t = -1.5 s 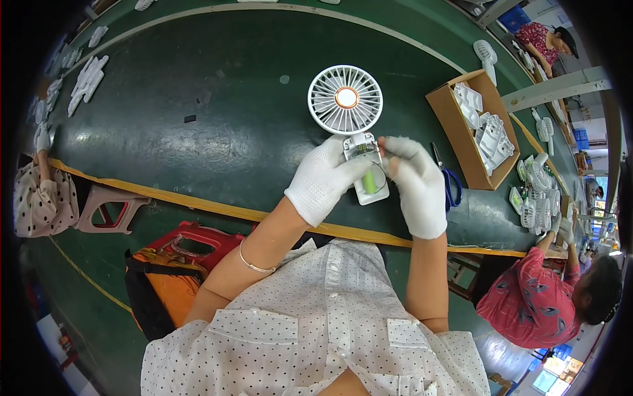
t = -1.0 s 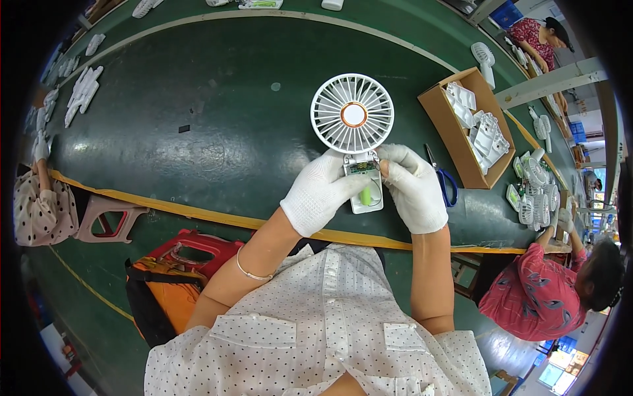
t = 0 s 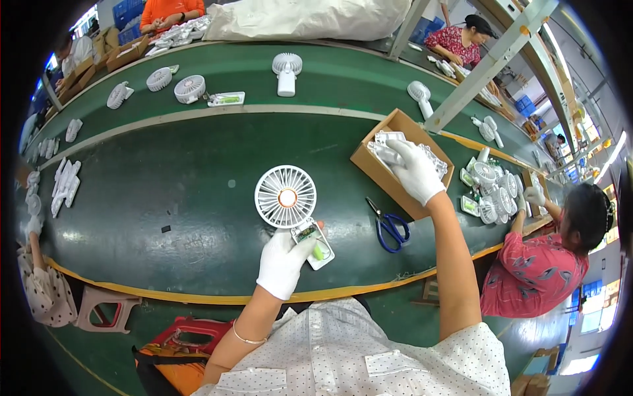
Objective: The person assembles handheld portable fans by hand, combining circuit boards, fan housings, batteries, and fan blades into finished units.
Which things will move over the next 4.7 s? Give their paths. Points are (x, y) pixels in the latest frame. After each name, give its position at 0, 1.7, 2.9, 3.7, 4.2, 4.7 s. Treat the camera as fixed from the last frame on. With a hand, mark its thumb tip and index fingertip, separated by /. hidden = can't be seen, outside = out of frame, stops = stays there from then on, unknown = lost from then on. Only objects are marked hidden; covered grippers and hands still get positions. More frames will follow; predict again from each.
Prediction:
white handheld fan: (293, 212) (267, 209) (300, 227) (265, 195) (210, 90) (214, 69)
white plastic handle cover: (390, 150) (291, 233) (317, 257) (285, 238) (207, 119) hidden
left hand: (313, 237)/(316, 223) (299, 232)/(294, 214) (321, 249)/(328, 230) (272, 217)/(271, 204) (211, 99)/(195, 105) (209, 84)/(195, 79)
right hand: (403, 161)/(395, 144) (319, 252)/(316, 219) (322, 276)/(317, 272) (298, 244)/(297, 259) (316, 232)/(298, 233) (313, 236)/(298, 237)

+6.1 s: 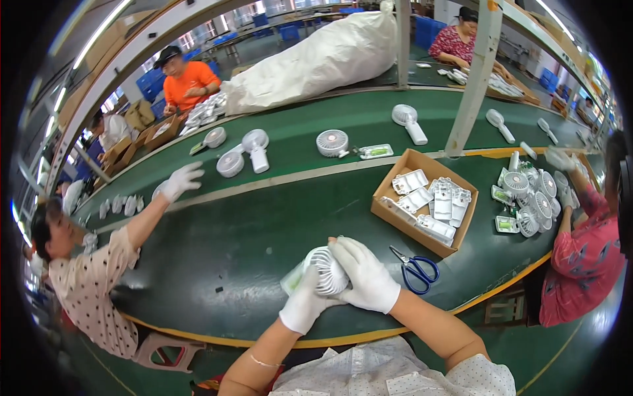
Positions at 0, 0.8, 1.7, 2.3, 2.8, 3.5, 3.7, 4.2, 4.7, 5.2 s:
white handheld fan: (318, 272) (368, 244) (347, 291) (359, 267) (352, 263) (361, 266) (364, 265) stops
left hand: (311, 262)/(332, 255) (377, 297)/(360, 265) (318, 275)/(323, 262) (342, 291)/(346, 285) (331, 282)/(341, 284) (337, 289)/(347, 286) (334, 287)/(349, 288) (334, 282)/(351, 287) (335, 284)/(351, 285) (346, 289)/(354, 293)
right hand: (334, 289)/(331, 242) (402, 217)/(359, 219) (335, 304)/(328, 277) (345, 263)/(341, 262) (359, 305)/(337, 302) (349, 298)/(339, 294) (356, 296)/(347, 290) (363, 292)/(354, 286) (359, 298)/(347, 294) (359, 297)/(357, 289)

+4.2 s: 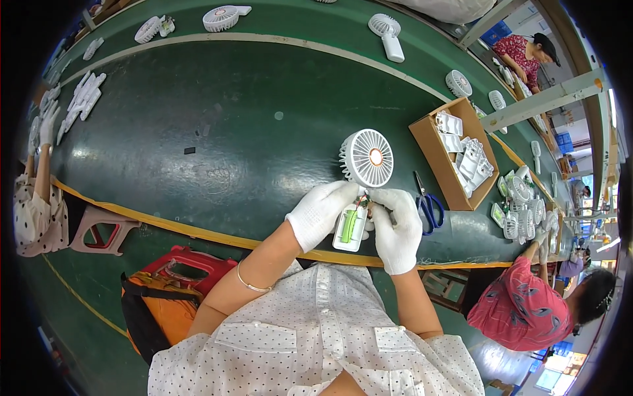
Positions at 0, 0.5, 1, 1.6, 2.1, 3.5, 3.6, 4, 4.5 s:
white handheld fan: (363, 180) (362, 182) (365, 180) (367, 184) (370, 186) (338, 160) (342, 163) stops
left hand: (356, 184)/(368, 196) (355, 187)/(368, 195) (364, 197)/(363, 204) (370, 198)/(370, 208) (367, 200)/(366, 206) (347, 180)/(356, 172) (352, 184)/(361, 174) (355, 198)/(362, 182) (353, 198)/(360, 185)
right hand: (379, 207)/(376, 197) (373, 213)/(367, 203) (371, 211)/(374, 202) (374, 209)/(379, 192) (374, 214)/(374, 206) (363, 196)/(368, 188) (365, 194)/(368, 185) (382, 193)/(383, 182) (454, 150)/(447, 134)

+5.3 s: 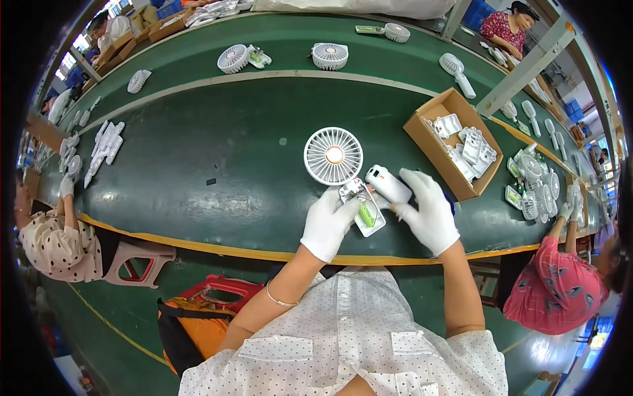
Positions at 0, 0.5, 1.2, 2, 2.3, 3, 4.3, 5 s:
white handheld fan: (341, 174) (332, 175) (332, 180) (342, 197) (344, 189) (247, 91) (273, 42) (273, 42)
white plastic handle cover: (389, 185) (369, 205) (354, 209) (368, 234) (362, 226) (249, 123) (271, 56) (271, 56)
white handheld fan: (240, 58) (240, 58) (240, 58) (240, 58) (240, 58) (240, 58) (370, 175) (435, 173)
left hand: (354, 205)/(359, 192) (350, 206)/(349, 191) (352, 208)/(354, 184) (362, 227)/(364, 202) (354, 225)/(361, 199) (253, 98)/(248, 106) (360, 169)/(367, 169) (393, 233)/(393, 227)
right hand: (402, 203)/(406, 172) (384, 226)/(388, 194) (362, 235)/(360, 210) (355, 251)/(354, 246) (357, 241)/(352, 254) (376, 176)/(360, 175) (368, 190)/(380, 149) (455, 154)/(429, 139)

